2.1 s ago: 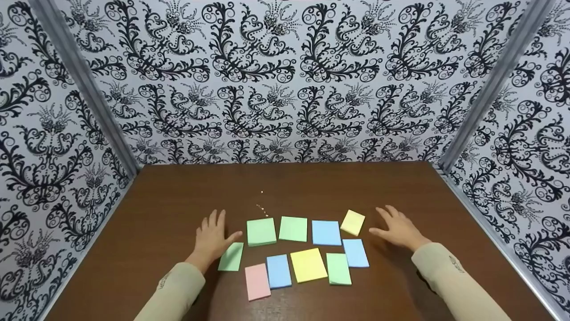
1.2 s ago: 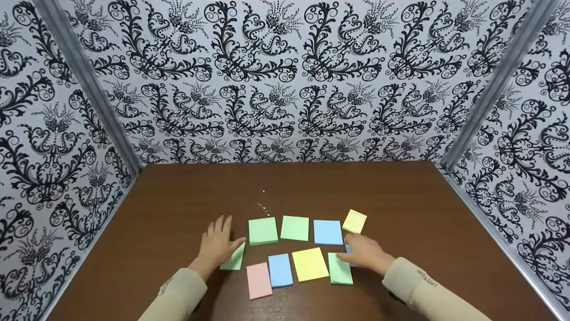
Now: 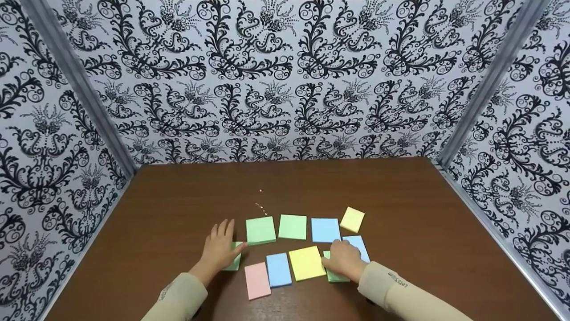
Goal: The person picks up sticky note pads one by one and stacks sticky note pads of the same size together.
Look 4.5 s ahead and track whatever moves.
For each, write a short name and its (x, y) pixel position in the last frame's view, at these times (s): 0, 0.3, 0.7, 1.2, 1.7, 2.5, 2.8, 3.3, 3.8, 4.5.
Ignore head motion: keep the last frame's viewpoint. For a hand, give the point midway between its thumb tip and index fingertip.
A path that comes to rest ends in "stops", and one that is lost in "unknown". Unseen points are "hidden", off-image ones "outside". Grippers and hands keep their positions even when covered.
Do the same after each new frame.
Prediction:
green rectangular sticky note pad: (337, 267) (337, 268) (339, 268) (363, 250) (358, 249) stops
right hand: (331, 256) (331, 257) (332, 254) (357, 239) (353, 242) stops

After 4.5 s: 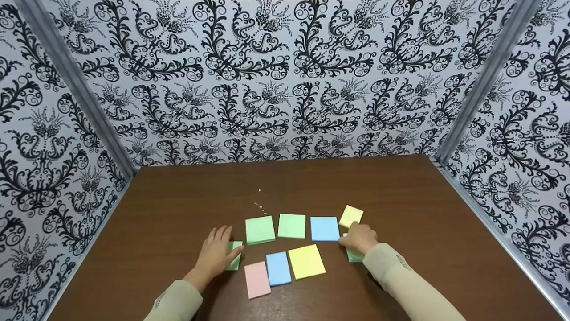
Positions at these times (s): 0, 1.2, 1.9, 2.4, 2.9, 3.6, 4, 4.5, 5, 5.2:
blue rectangular sticky note pad: (278, 268) (278, 268) (278, 268) (278, 268) (278, 268) (276, 271) (276, 273) (291, 259) (358, 248) (356, 248)
left hand: (238, 240) (236, 240) (249, 248) (268, 262) (263, 272) (262, 277) (262, 277) (262, 277) (284, 259) (309, 258)
right hand: (350, 239) (359, 225) (322, 242) (309, 251) (280, 263) (271, 258) (272, 261) (287, 249) (353, 239) (352, 239)

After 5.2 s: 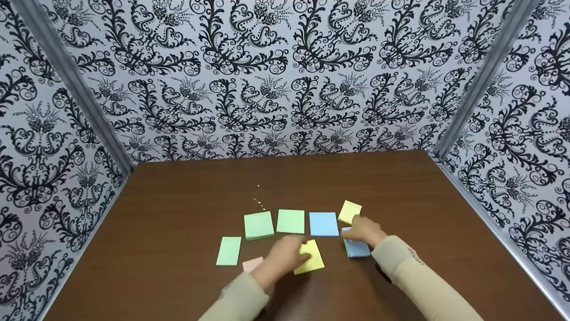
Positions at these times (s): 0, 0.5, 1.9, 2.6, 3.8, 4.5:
left hand: (308, 253) (334, 263) (348, 270) (350, 269) (349, 268) (346, 264)

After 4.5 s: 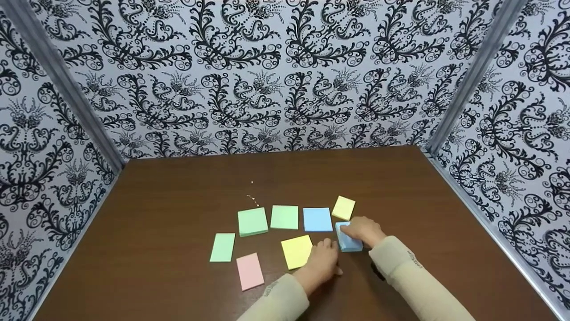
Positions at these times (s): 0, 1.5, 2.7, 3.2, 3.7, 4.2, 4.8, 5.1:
pink rectangular sticky note pad: (250, 271) (247, 272) (359, 221) (351, 232) stops
left hand: (340, 259) (247, 246) (229, 251) stops
right hand: (349, 235) (248, 264) (356, 225) (348, 235) stops

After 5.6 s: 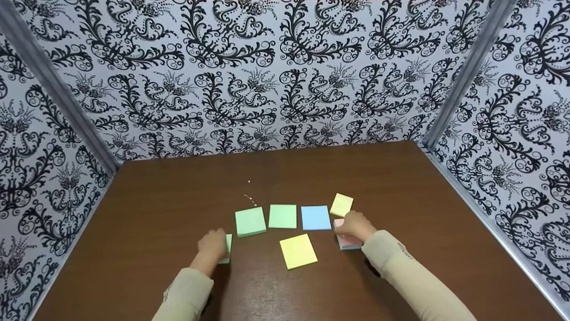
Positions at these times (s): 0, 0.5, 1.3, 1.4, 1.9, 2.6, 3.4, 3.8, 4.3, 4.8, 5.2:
green rectangular sticky note pad: (222, 249) (222, 249) (221, 248) (221, 249) (229, 256) (265, 266) stops
left hand: (225, 248) (224, 246) (219, 248) (220, 249) (230, 253) (268, 259) (274, 261) (255, 259) (242, 260) (243, 266) (243, 267)
right hand: (344, 232) (344, 233) (358, 220) (361, 221) (364, 221) (352, 225) (341, 226) (339, 222) (285, 252) (262, 259) (263, 257)

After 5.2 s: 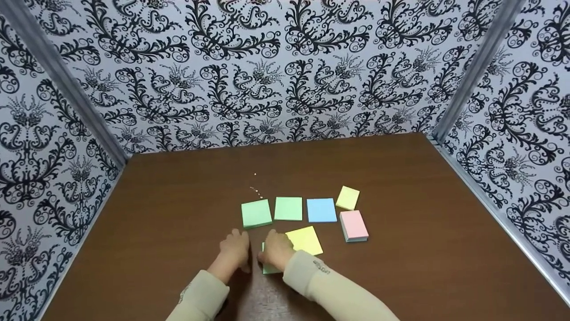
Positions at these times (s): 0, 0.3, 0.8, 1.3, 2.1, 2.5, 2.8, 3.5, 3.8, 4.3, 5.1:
green rectangular sticky note pad: (273, 258) (272, 258) (273, 260) (346, 222) (354, 225) stops
right hand: (269, 249) (269, 246) (272, 245) (339, 214) (349, 214) (350, 215) (349, 217) (349, 213) (351, 213) (352, 217) (322, 235)

